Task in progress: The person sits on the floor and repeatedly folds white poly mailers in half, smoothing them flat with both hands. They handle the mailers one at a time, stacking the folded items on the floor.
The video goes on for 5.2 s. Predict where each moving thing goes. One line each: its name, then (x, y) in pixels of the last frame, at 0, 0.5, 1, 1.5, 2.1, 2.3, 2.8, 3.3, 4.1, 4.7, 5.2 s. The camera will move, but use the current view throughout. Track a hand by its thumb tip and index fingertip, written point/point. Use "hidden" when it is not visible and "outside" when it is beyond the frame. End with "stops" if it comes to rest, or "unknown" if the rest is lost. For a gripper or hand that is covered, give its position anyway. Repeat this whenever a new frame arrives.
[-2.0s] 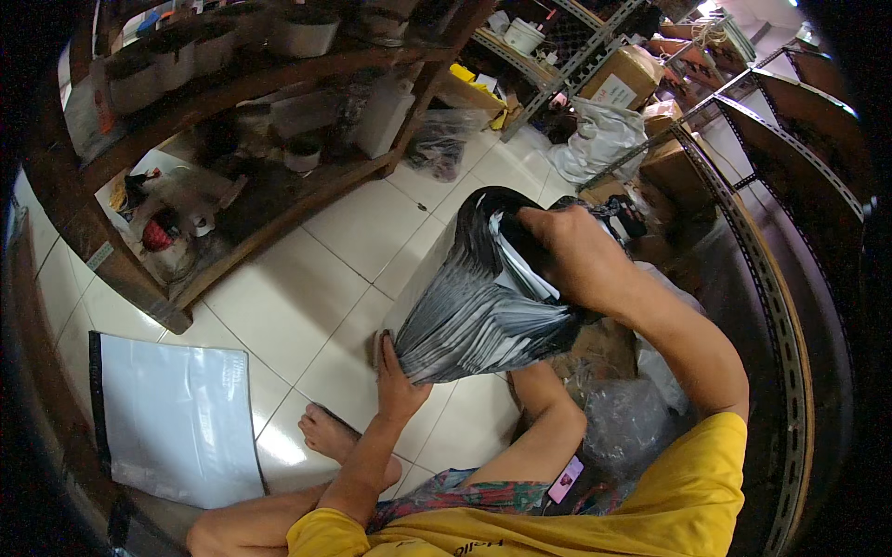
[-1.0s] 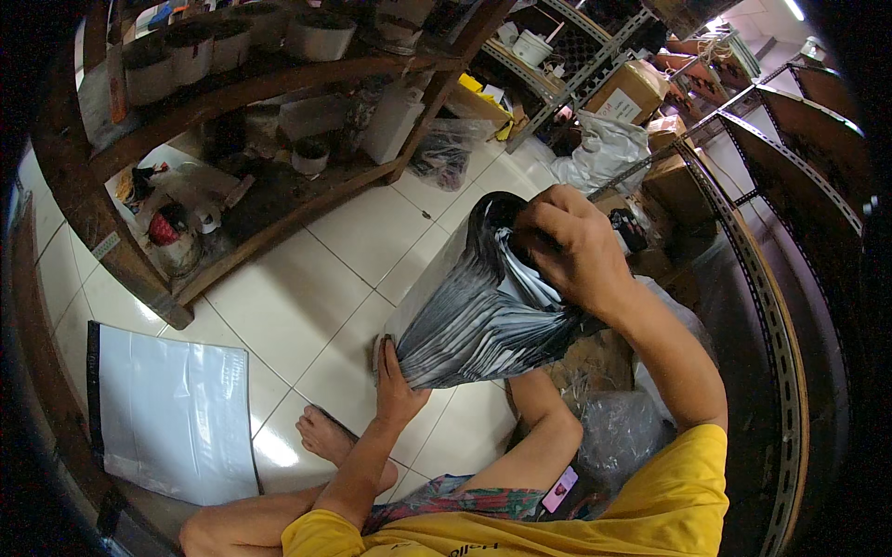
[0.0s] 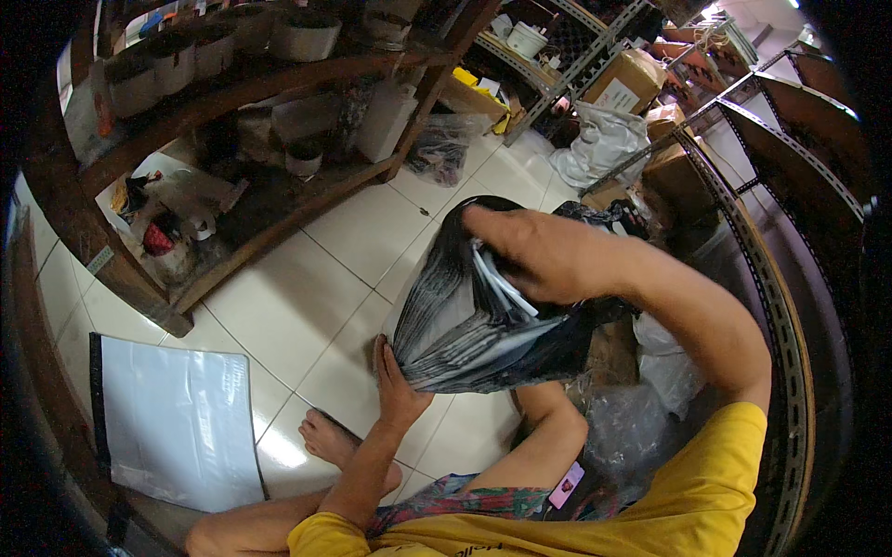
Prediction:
right hand: (499, 267)/(471, 222) (538, 258)/(521, 213) (510, 271)/(480, 249) (525, 248)/(502, 207) (524, 228)/(518, 191) (520, 229)/(519, 207) (529, 256)/(528, 236) (541, 282)/(501, 240) (523, 247)/(507, 212) (510, 275)/(481, 256) (546, 258)/(534, 219)

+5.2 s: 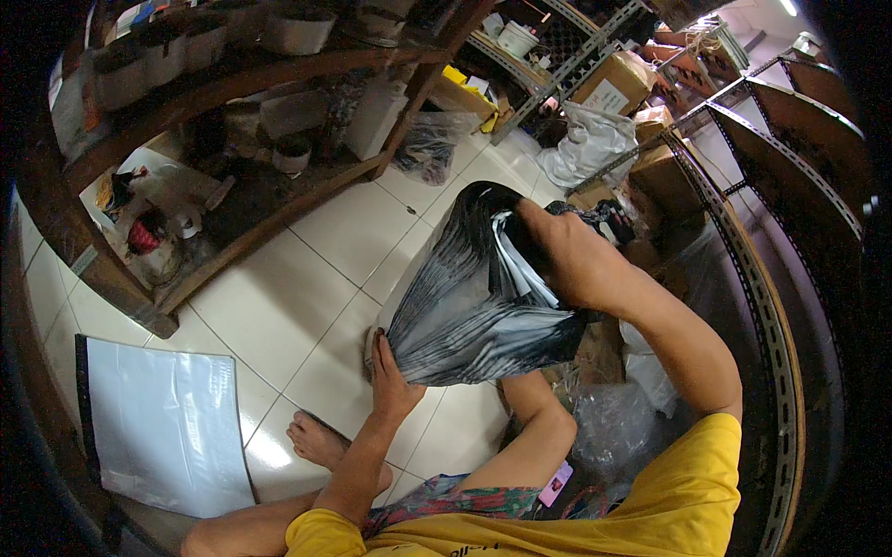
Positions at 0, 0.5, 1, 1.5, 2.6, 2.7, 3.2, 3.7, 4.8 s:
stack of white poly mailers with black flaps: (470, 294) (468, 289) (469, 288) (466, 291) (469, 293) (465, 289) (465, 286) (467, 289) (440, 280)
right hand: (540, 260)/(528, 221) (513, 228)/(515, 195) (512, 228)/(516, 209) (531, 279)/(500, 232) (522, 256)/(488, 211) (515, 261)/(479, 222) (513, 232)/(492, 195) (499, 163)/(490, 119) (560, 162)/(538, 112)

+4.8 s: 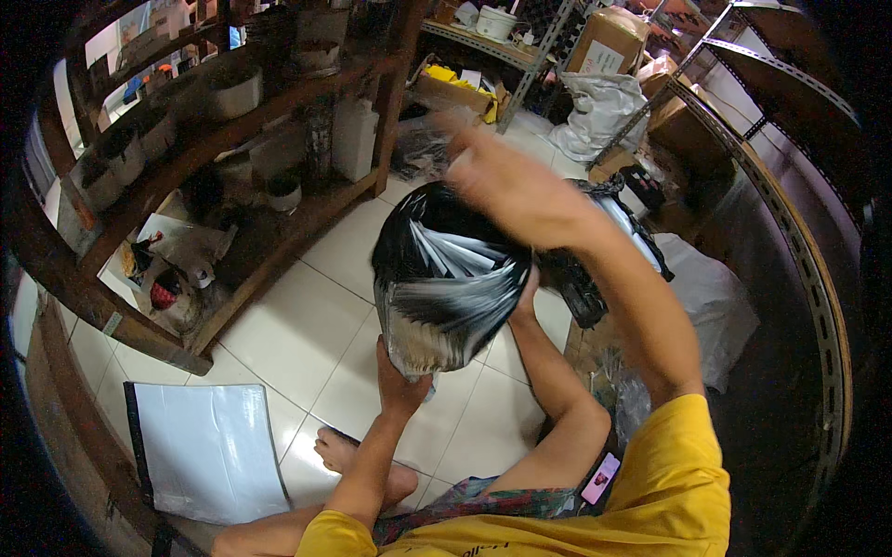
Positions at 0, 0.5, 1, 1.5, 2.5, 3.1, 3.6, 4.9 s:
stack of white poly mailers with black flaps: (446, 285) (425, 289) (423, 281) (405, 324) (405, 354) (404, 356) (396, 355) (408, 364)
left hand: (429, 370)/(385, 333) (425, 373)/(390, 339) (419, 363)/(394, 332) (413, 341)/(385, 302) (384, 371)/(348, 349) (371, 363)/(321, 330) (333, 352)/(309, 349) (344, 385)/(331, 384)
right hand: (461, 151)/(457, 98) (352, 191)/(373, 125) (534, 224)/(522, 152) (428, 298)/(420, 295) (451, 354)/(457, 343) (461, 360)/(468, 332) (460, 356)/(468, 330) (470, 335)/(469, 319)

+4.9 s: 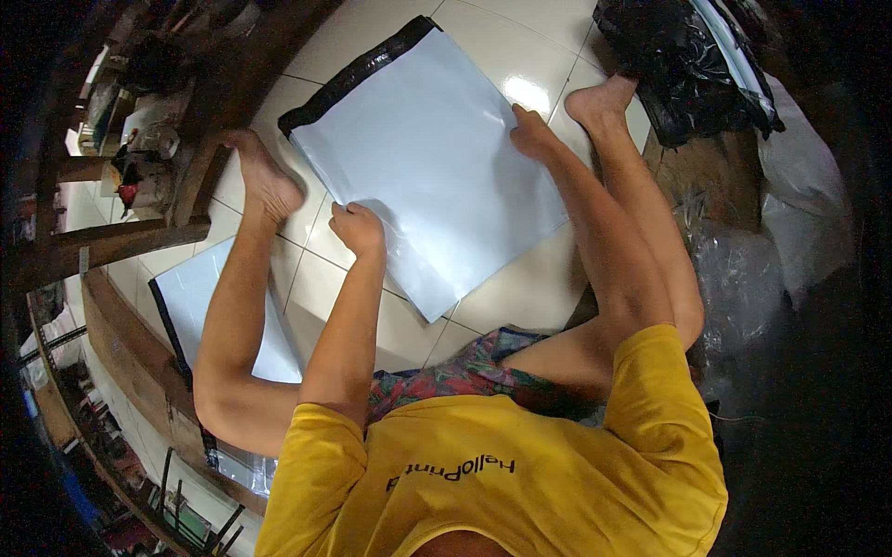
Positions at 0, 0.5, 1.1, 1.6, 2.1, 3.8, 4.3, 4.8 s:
left hand: (350, 206)/(340, 205) (355, 214)/(348, 214) (349, 199)/(341, 203) (480, 303)/(482, 260) (399, 150)/(384, 116) (413, 279)/(402, 274) (468, 299)/(480, 260) (469, 310)/(480, 275)
right hand: (513, 131)/(511, 112) (506, 113)/(498, 90) (491, 117)/(495, 96) (527, 206)/(522, 187) (540, 235)/(549, 238) (535, 146)/(534, 133) (497, 204)/(500, 183) (493, 215)/(496, 170)

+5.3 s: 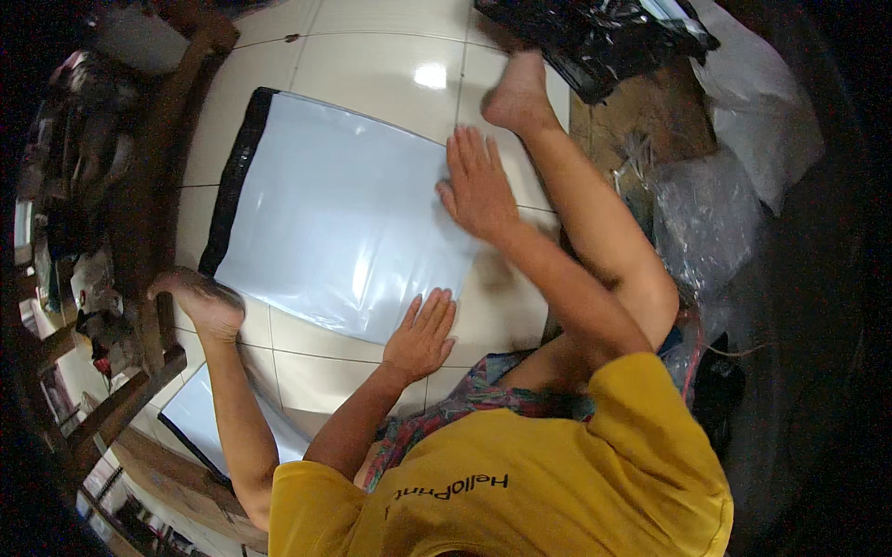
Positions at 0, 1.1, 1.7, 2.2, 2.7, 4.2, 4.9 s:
stack of white poly mailers with black flaps: (346, 216) (346, 216) (346, 216) (346, 216) (346, 216) (382, 226) (358, 261)
left hand: (454, 342)/(450, 304) (325, 122)/(312, 89) (394, 290)/(379, 241) (291, 222)/(265, 191) (307, 180)/(291, 144) (247, 242)/(246, 229) (289, 291)/(301, 284)
right hand: (437, 192)/(453, 143) (412, 278)/(415, 225) (391, 333)/(394, 279) (388, 331)/(392, 279) (391, 335)/(392, 284) (481, 212)/(489, 200) (427, 226)/(440, 199)

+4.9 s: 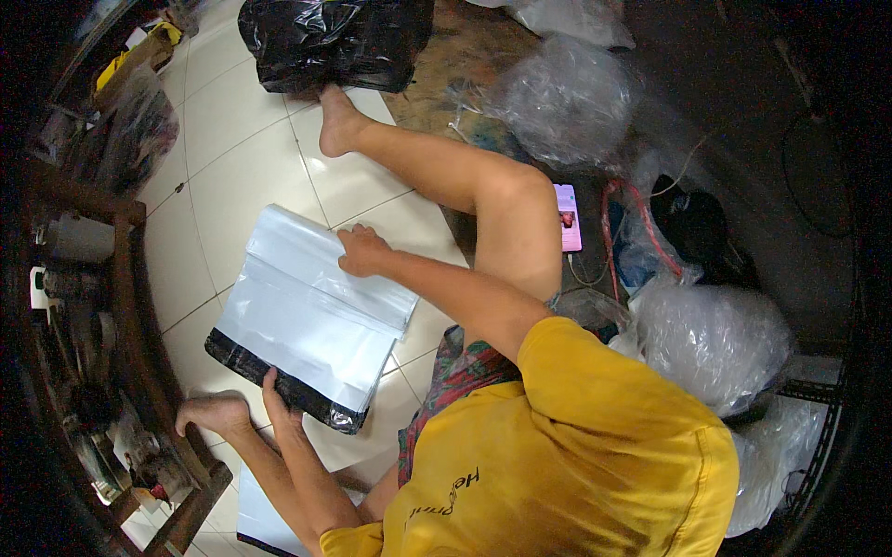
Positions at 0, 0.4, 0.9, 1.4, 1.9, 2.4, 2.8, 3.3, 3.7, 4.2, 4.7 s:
stack of white poly mailers with black flaps: (309, 317) (305, 335) (311, 335) (305, 360) (246, 354) (251, 362) (247, 357) (262, 339) (262, 349) (260, 326) (269, 330)
left hand: (273, 368)/(281, 360) (287, 363)/(293, 354) (276, 359)/(291, 349) (286, 356)/(289, 351) (300, 376)/(251, 372) (319, 368)/(273, 360) (318, 362)/(263, 358) (326, 355)/(265, 361) (274, 377)/(259, 368) (316, 361)/(253, 359) (325, 360)/(253, 357)
right hand: (341, 261)/(342, 236) (322, 311)/(313, 280) (320, 308)/(322, 273) (294, 342)/(302, 310) (260, 333)/(245, 317) (229, 493)/(147, 444) (241, 497)/(153, 458) (224, 482)/(135, 446) (211, 475)/(125, 436) (166, 449)/(98, 403) (212, 475)/(122, 441)

